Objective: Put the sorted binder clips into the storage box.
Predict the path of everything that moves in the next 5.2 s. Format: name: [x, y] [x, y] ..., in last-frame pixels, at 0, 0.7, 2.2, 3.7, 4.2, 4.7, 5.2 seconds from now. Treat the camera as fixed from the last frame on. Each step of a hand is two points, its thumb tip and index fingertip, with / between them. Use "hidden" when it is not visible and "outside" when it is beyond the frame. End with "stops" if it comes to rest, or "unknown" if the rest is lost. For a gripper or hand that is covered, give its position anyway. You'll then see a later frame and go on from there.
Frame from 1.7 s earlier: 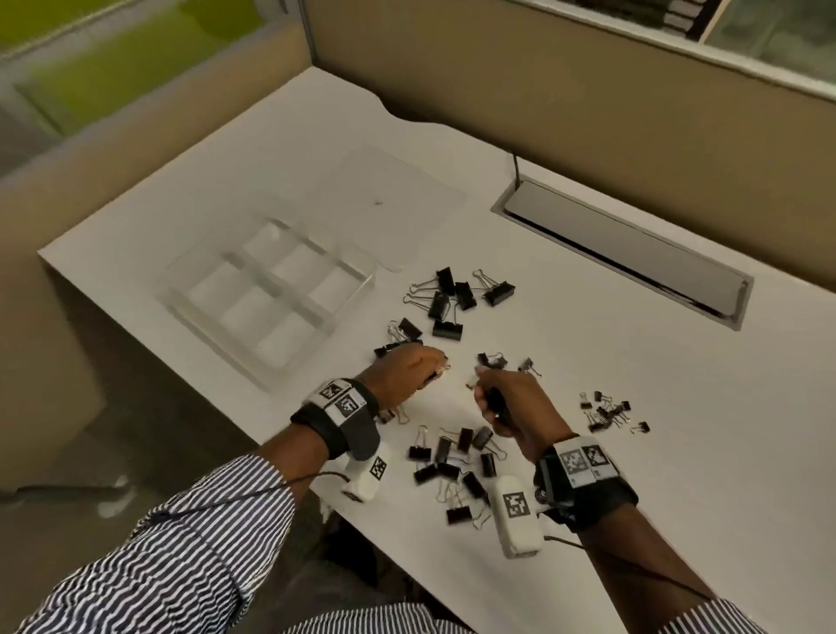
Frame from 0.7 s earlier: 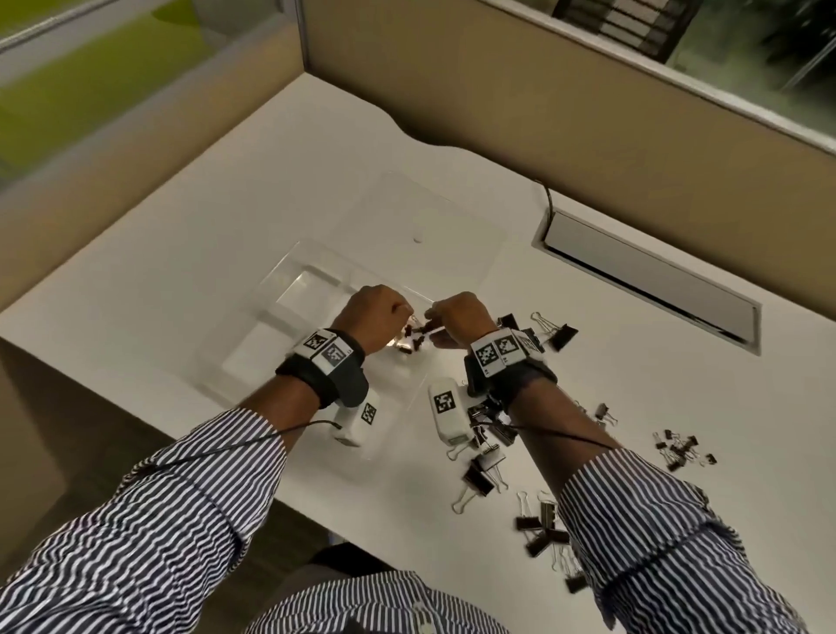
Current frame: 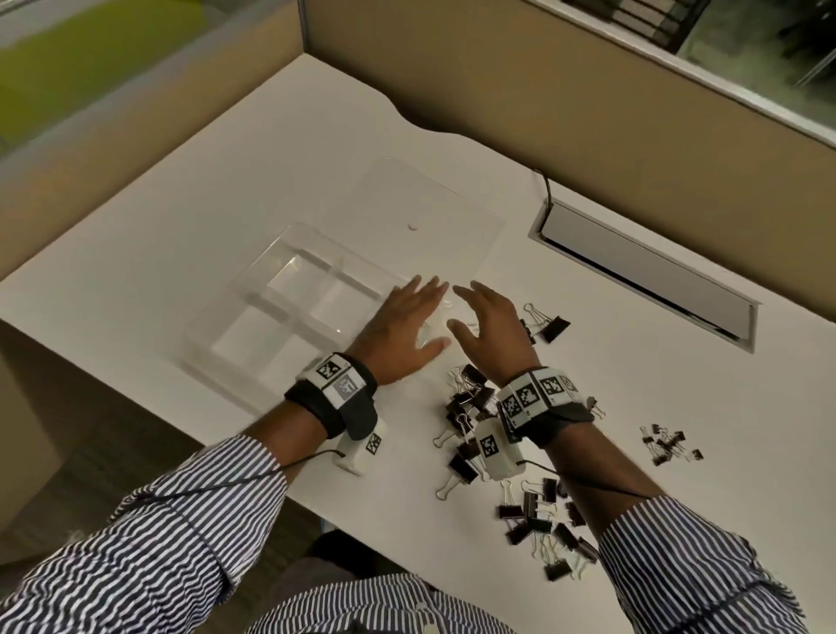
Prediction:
bunch of large black binder clips: [500, 332] [500, 332] [503, 326] [500, 329] [497, 325] [536, 341] [542, 347]
bunch of large black binder clips: [546, 328] [546, 328] [557, 318] [543, 373] [532, 381] [574, 377] [577, 366]
left hand: [445, 336]/[440, 280] [562, 420]/[566, 360] [524, 336]/[512, 294] [512, 339]/[508, 308] [510, 338]/[508, 302] [544, 349]/[543, 314] [546, 356]/[546, 326]
right hand: [450, 320]/[456, 286] [574, 406]/[589, 366] [563, 327]/[562, 289] [541, 386]/[531, 361] [533, 398]/[522, 373] [576, 391]/[562, 365] [576, 380]/[566, 354]

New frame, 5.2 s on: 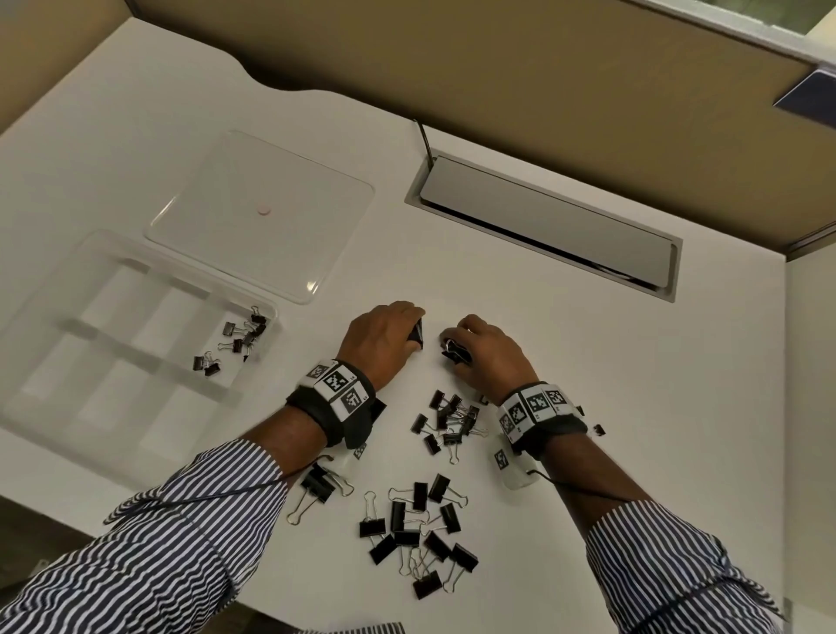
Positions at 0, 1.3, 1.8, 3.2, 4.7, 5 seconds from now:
bunch of large black binder clips: [417, 332] [240, 341] [186, 384] [153, 432] stops
bunch of large black binder clips: [455, 349] [375, 330] [237, 322] [178, 412] stops
left hand: [415, 344]/[415, 309] [251, 366]/[214, 299] [171, 408]/[143, 339] [100, 399]/[81, 352] [422, 471]/[417, 407] [423, 422]/[441, 389]
right hand: [454, 365]/[444, 336] [365, 354]/[348, 321] [208, 352]/[190, 316] [148, 418]/[137, 398] [486, 460]/[484, 411] [484, 438]/[473, 401]

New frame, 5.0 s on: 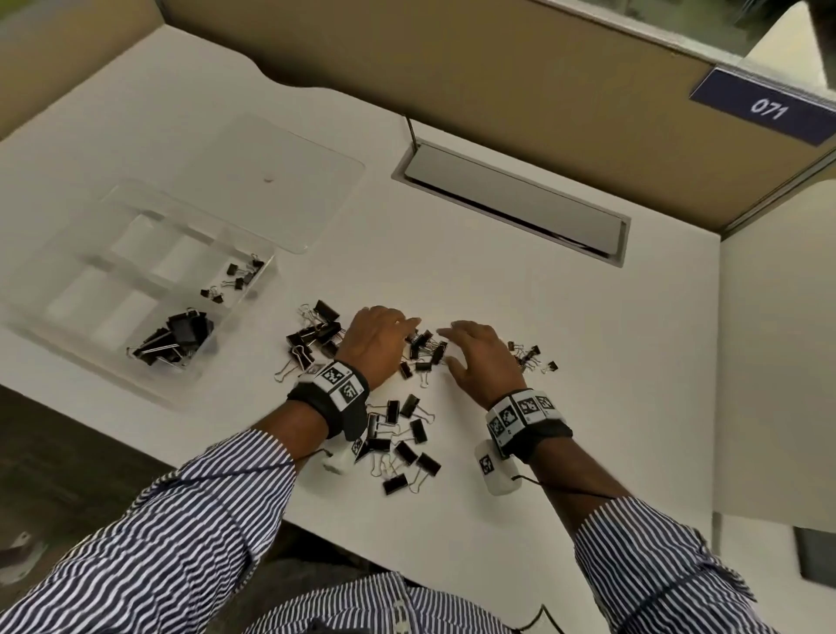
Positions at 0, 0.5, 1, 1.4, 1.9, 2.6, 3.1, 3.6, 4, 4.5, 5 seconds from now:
bunch of small black binder clips: [414, 349] [403, 337] [391, 350] [393, 361] [387, 353] [421, 371] [404, 342] [431, 344] [425, 331] [394, 317] [338, 301]
bunch of small black binder clips: [432, 348] [430, 345] [438, 343] [435, 340] [441, 334] [487, 323] [461, 342] [473, 348] [465, 350] [461, 349] [402, 323]
left hand: [397, 347]/[414, 321] [406, 340]/[401, 325] [385, 360]/[388, 342] [391, 377]/[395, 351] [392, 357]/[385, 346] [418, 386]/[409, 375] [409, 349]/[402, 338] [417, 351]/[417, 343] [428, 332]/[419, 330] [395, 323]/[393, 309] [340, 312]/[338, 294]
right hand: [450, 359]/[441, 330] [435, 346]/[435, 336] [445, 333]/[441, 334] [432, 342]/[439, 331] [434, 336]/[433, 332] [484, 309]/[483, 308] [457, 329]/[458, 326] [473, 333]/[474, 332] [466, 337]/[467, 337] [464, 336]/[463, 335] [396, 306]/[396, 306]

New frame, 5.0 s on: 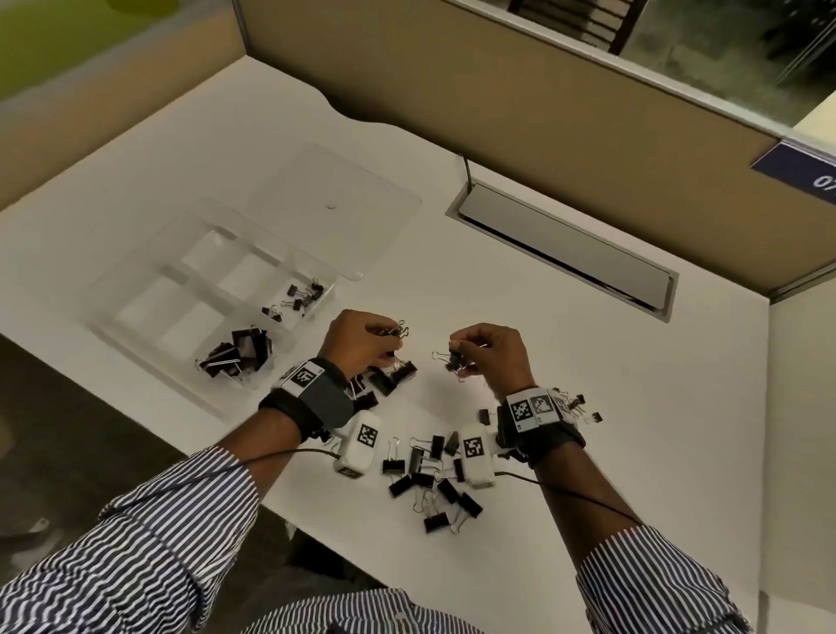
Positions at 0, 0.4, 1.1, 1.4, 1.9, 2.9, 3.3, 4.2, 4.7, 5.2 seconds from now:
bunch of small black binder clips: [395, 332] [291, 273] [237, 281] stops
bunch of small black binder clips: [455, 359] [341, 297] [273, 261] [265, 265] [251, 272] stops
few small black binder clips: hidden hidden [420, 354] [420, 354] [434, 363] [457, 378] [461, 401] [489, 418] [491, 417] [464, 393]
few small black binder clips: hidden hidden [446, 363] [446, 363] [472, 371] [517, 385] [507, 391] [526, 396] [522, 398] [506, 392]
left hand: [401, 346]/[399, 328] [284, 282]/[281, 266] [220, 253]/[220, 234] [259, 247]/[263, 224] [399, 328]/[406, 277] [457, 371]/[449, 365] [478, 409]/[441, 386] [497, 427]/[476, 410] [495, 424]/[488, 404] [469, 401]/[468, 378]
right hand: [455, 345]/[455, 345] [324, 279]/[323, 280] [256, 240]/[249, 233] [292, 260]/[287, 247] [430, 333]/[435, 308] [511, 388]/[504, 379] [501, 399]/[495, 387] [518, 407]/[516, 390] [514, 407]/[513, 391] [500, 400]/[498, 385]

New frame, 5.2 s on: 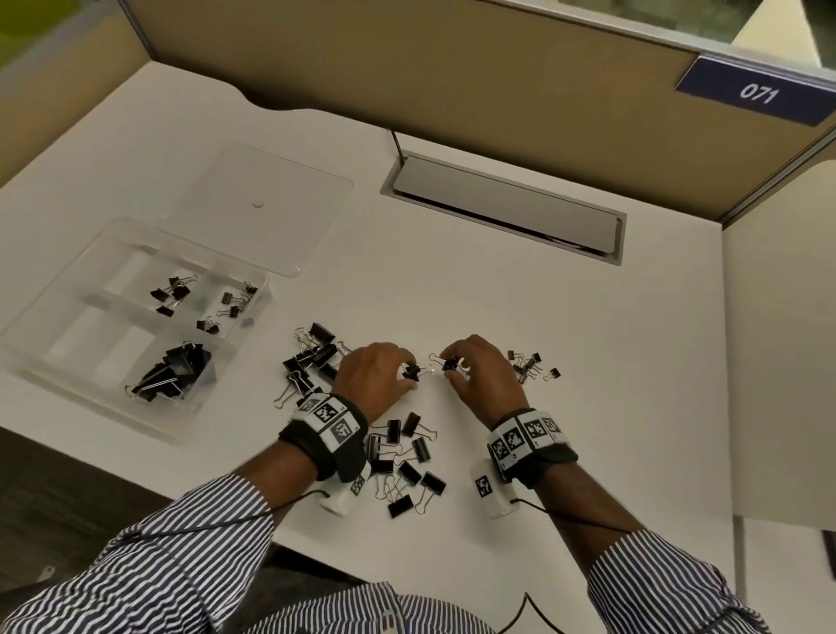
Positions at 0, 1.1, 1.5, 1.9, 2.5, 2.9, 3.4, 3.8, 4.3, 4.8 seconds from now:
few small black binder clips: [413, 373] [156, 276] [165, 292] stops
few small black binder clips: [451, 363] [177, 252] [166, 274] stops
bunch of medium black binder clips: [298, 366] [298, 366] [298, 366] [298, 366] [298, 366] [298, 366] [298, 366] [334, 363] [316, 349] [306, 360]
bunch of medium black binder clips: [323, 337] [323, 337] [323, 337] [323, 337] [323, 337] [323, 337] [338, 357] [363, 330] [334, 332] [378, 330]
left hand: [417, 379]/[413, 357] [155, 288]/[134, 273] [165, 281]/[126, 226] [270, 307]/[247, 247] [349, 371]/[328, 317] [309, 405]/[278, 350] [308, 394]/[286, 343] [335, 367]/[323, 334] [312, 358]/[314, 345] [299, 365]/[298, 357]
right hand: [448, 373]/[444, 359] [166, 261]/[163, 251] [176, 268]/[176, 242] [280, 307]/[285, 263] [388, 374]/[389, 334] [339, 380]/[326, 351] [347, 364]/[345, 352] [369, 341]/[367, 326] [349, 338]/[331, 326] [381, 340]/[379, 326]

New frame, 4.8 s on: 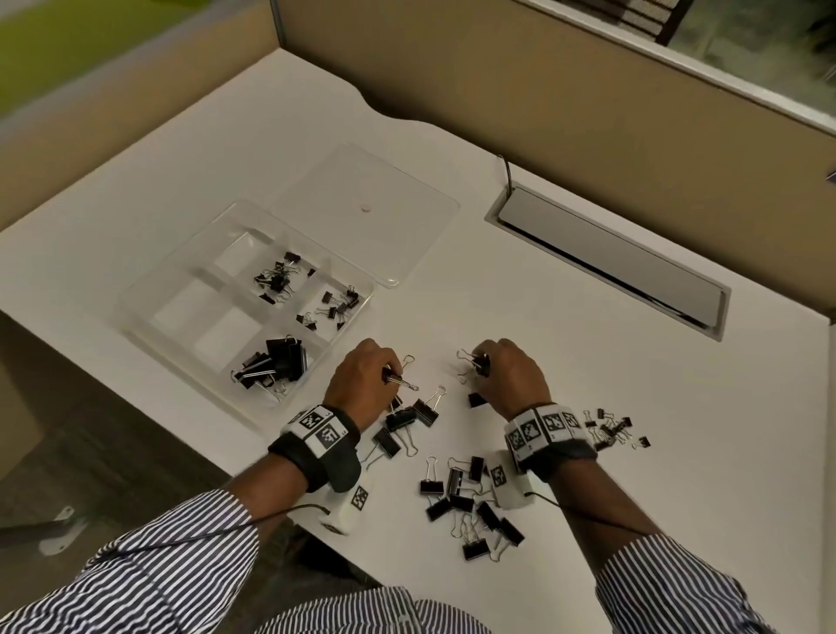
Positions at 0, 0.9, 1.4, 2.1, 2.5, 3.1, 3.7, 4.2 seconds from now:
bunch of medium black binder clips: [393, 375] [337, 348] [230, 331] [221, 342] stops
bunch of medium black binder clips: [479, 363] [432, 353] [223, 286] [239, 306] [247, 315] stops
few medium black binder clips: [397, 417] [397, 417] [397, 417] [397, 417] [397, 417] [396, 399] [383, 397] [373, 410]
few medium black binder clips: [425, 413] [425, 413] [425, 413] [425, 413] [425, 413] [433, 398] [400, 389] [429, 385]
left hand: [396, 382]/[398, 375] [345, 357]/[344, 345] [222, 334]/[215, 294] [262, 351]/[249, 291] [367, 405]/[365, 348] [372, 404]/[388, 392] [376, 416]/[369, 405] [369, 416]/[375, 388]
right hand: [478, 373]/[476, 358] [444, 370]/[440, 350] [243, 305]/[240, 283] [294, 317]/[290, 286] [401, 382]/[396, 347] [437, 403]/[431, 394] [403, 397]/[395, 374] [425, 389]/[427, 376]

